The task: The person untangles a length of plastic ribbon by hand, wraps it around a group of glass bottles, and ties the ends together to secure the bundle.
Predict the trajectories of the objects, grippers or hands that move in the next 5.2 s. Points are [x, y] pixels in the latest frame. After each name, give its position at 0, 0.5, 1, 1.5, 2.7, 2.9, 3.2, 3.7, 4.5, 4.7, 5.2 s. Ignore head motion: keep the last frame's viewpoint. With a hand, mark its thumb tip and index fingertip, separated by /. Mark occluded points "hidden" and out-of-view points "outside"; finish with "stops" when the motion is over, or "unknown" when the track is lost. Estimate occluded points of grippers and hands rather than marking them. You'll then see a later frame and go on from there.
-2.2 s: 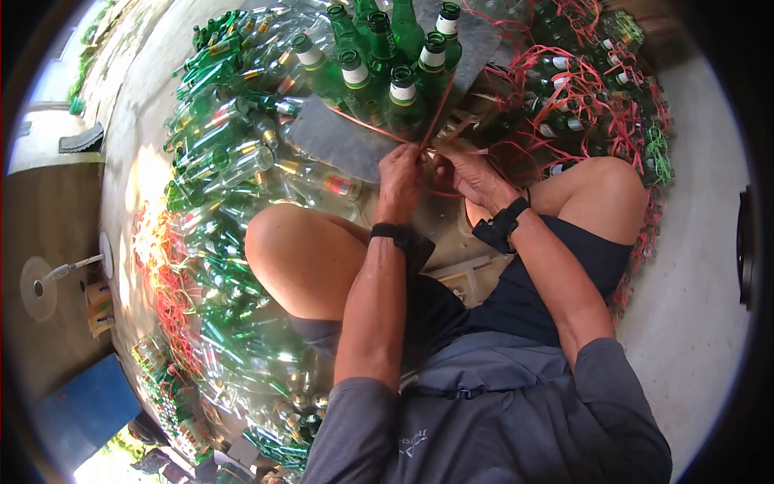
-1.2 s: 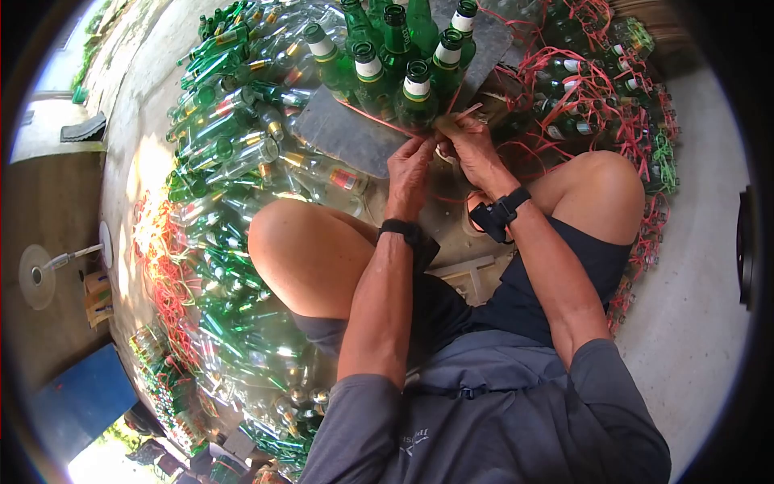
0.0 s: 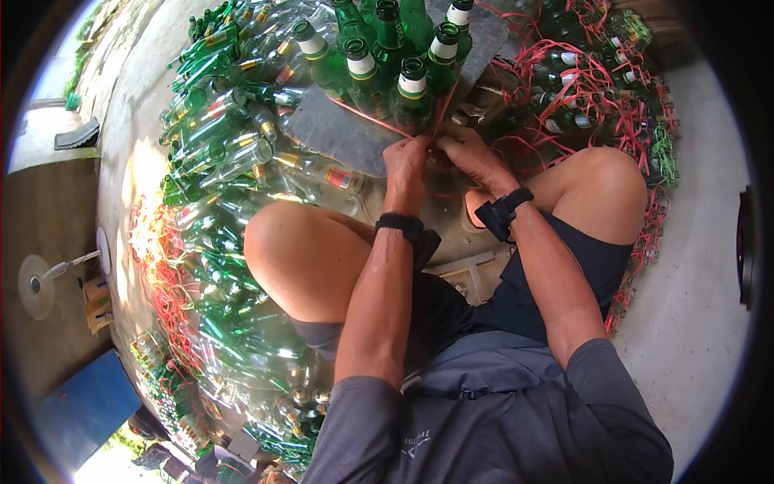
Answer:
red plastic ribbon: [427, 139] [426, 139] [411, 132] [403, 129] [402, 130] [401, 131] [404, 131] [405, 132] [418, 137] stops
left hand: [428, 137]/[430, 146] [421, 139]/[420, 144] [405, 131]/[401, 140] [405, 134]/[402, 138] [406, 132]/[404, 137] [405, 134]/[404, 139] [404, 133]/[404, 141] [405, 134]/[407, 135] [419, 150]/[425, 159] [419, 146]/[425, 155] [415, 141]/[416, 139]
right hand: [437, 138]/[427, 136] [434, 137]/[436, 129] [450, 128]/[447, 97] [448, 138]/[442, 127] [435, 128]/[430, 120] [433, 131]/[431, 126] [433, 134]/[435, 125] [431, 131]/[431, 124] [425, 137]/[424, 140] stops

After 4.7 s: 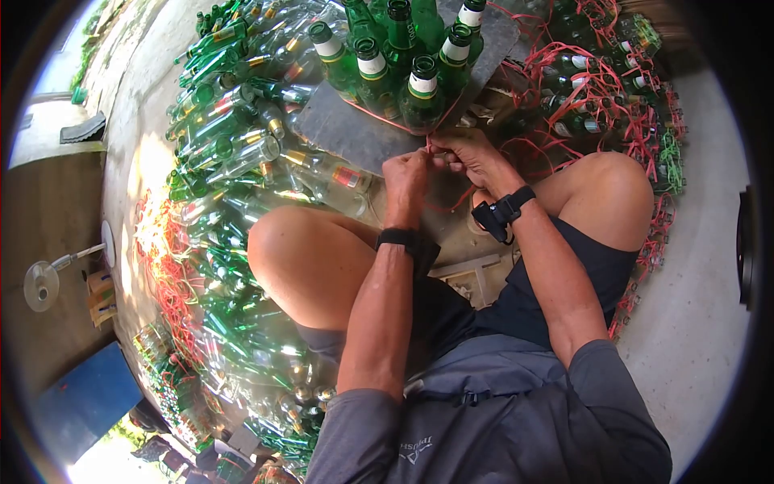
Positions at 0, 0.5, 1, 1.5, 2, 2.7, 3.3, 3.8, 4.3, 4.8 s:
left hand: [428, 148]/[434, 157] [424, 142]/[426, 140] [424, 142]/[425, 140] [430, 143]/[427, 135] [432, 144]/[432, 138] [428, 140]/[430, 139] [429, 135]/[428, 141] stops

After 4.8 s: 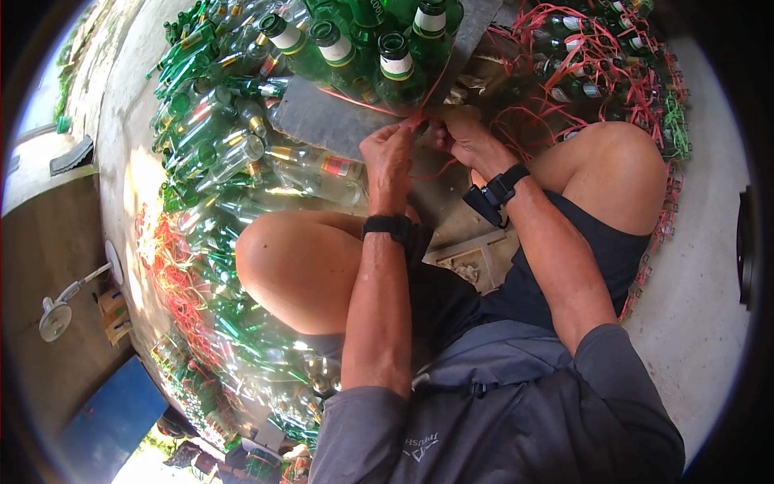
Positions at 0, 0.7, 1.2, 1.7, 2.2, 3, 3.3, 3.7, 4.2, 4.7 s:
bundle of green glass bottles: [366, 41] [366, 41] [366, 41] [366, 41] [366, 41] [374, 32] stops
left hand: [412, 121]/[413, 126] [398, 123]/[400, 128] [404, 128]/[409, 134] [408, 127]/[411, 136] [366, 105]/[367, 100] outside outside stops
right hand: [426, 110]/[428, 116] [431, 101]/[425, 102] [417, 115]/[416, 123] [413, 109]/[418, 117] [455, 35]/[459, 35] [423, 27]/[426, 3] stops

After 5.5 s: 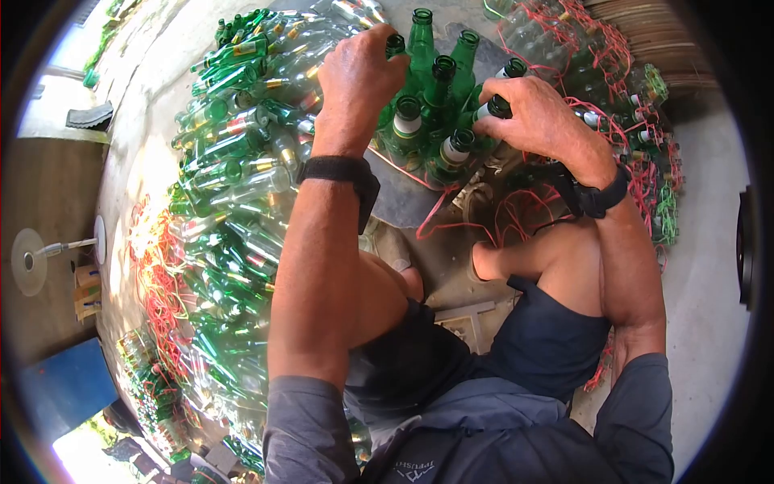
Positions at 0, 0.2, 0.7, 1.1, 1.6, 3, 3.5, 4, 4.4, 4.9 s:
left hand: [405, 58]/[392, 33] [406, 58]/[392, 32] [404, 59]/[390, 34] [404, 58]/[386, 34] [400, 59]/[381, 43] [374, 48]/[363, 36] [375, 50]/[362, 31] [382, 53]/[365, 36] [386, 47]/[367, 35] [386, 46]/[368, 33]
right hand: [484, 125]/[489, 101] [488, 123]/[488, 102] [491, 123]/[491, 103] [496, 123]/[497, 105] [495, 125]/[500, 108] [502, 129]/[505, 111] [505, 130]/[509, 112] [509, 137]/[516, 109] [478, 89]/[484, 64] [443, 80]/[451, 67]

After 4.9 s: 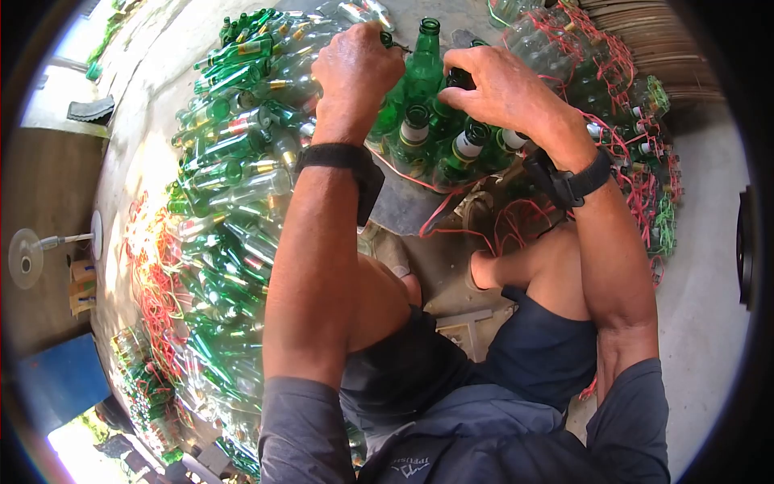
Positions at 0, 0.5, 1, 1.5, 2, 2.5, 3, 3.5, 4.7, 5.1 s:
single green glass bottle: hidden hidden hidden hidden [544, 184] [549, 184] [671, 83] outside [430, 51] [438, 54]
left hand: [395, 52]/[378, 38] [397, 53]/[378, 37] [395, 52]/[373, 37] [393, 51]/[375, 38] [393, 51]/[376, 38] [396, 51]/[375, 37] [407, 39]/[378, 37] [395, 25]/[382, 36] stops
right hand: [453, 89]/[460, 76] [474, 95]/[476, 81] [469, 93]/[482, 75] [628, 89]/[630, 93] [549, 186]/[562, 175] [568, 169]/[576, 168] unknown

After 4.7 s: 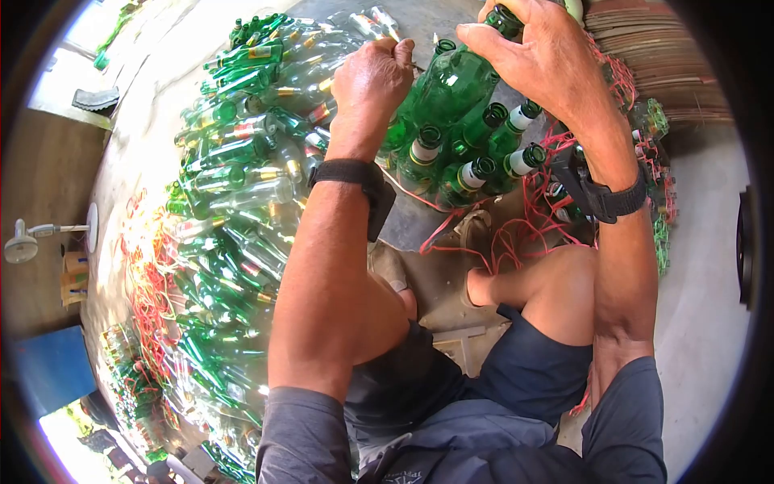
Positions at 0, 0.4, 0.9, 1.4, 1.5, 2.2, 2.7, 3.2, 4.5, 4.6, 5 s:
red plastic ribbon: [451, 214] [451, 214] [451, 214] [451, 214] [451, 214] [451, 214] [451, 214] [451, 214] [453, 218] [454, 221] [461, 226]
single green glass bottle: [457, 80] [460, 82] [426, 108] [422, 105] [422, 104] [421, 102] [425, 104] [439, 112] stops
left hand: [414, 42]/[396, 51] [411, 40]/[396, 54] [414, 43]/[396, 53] [414, 42]/[398, 56] [414, 41]/[398, 57] [409, 46]/[396, 52] [406, 45]/[392, 52] [404, 48]/[381, 57] [453, 242]/[448, 252] [457, 247]/[454, 261] [474, 260]/[471, 273]
right hand: [477, 26]/[510, 30] [468, 38]/[492, 27] [435, 95]/[449, 76] [430, 99]/[438, 80] [430, 100]/[438, 80] [430, 105]/[446, 86] [437, 102]/[447, 83] [525, 90]/[529, 84] [521, 313]/[522, 299] [498, 282]/[501, 271] [466, 244]/[464, 258]

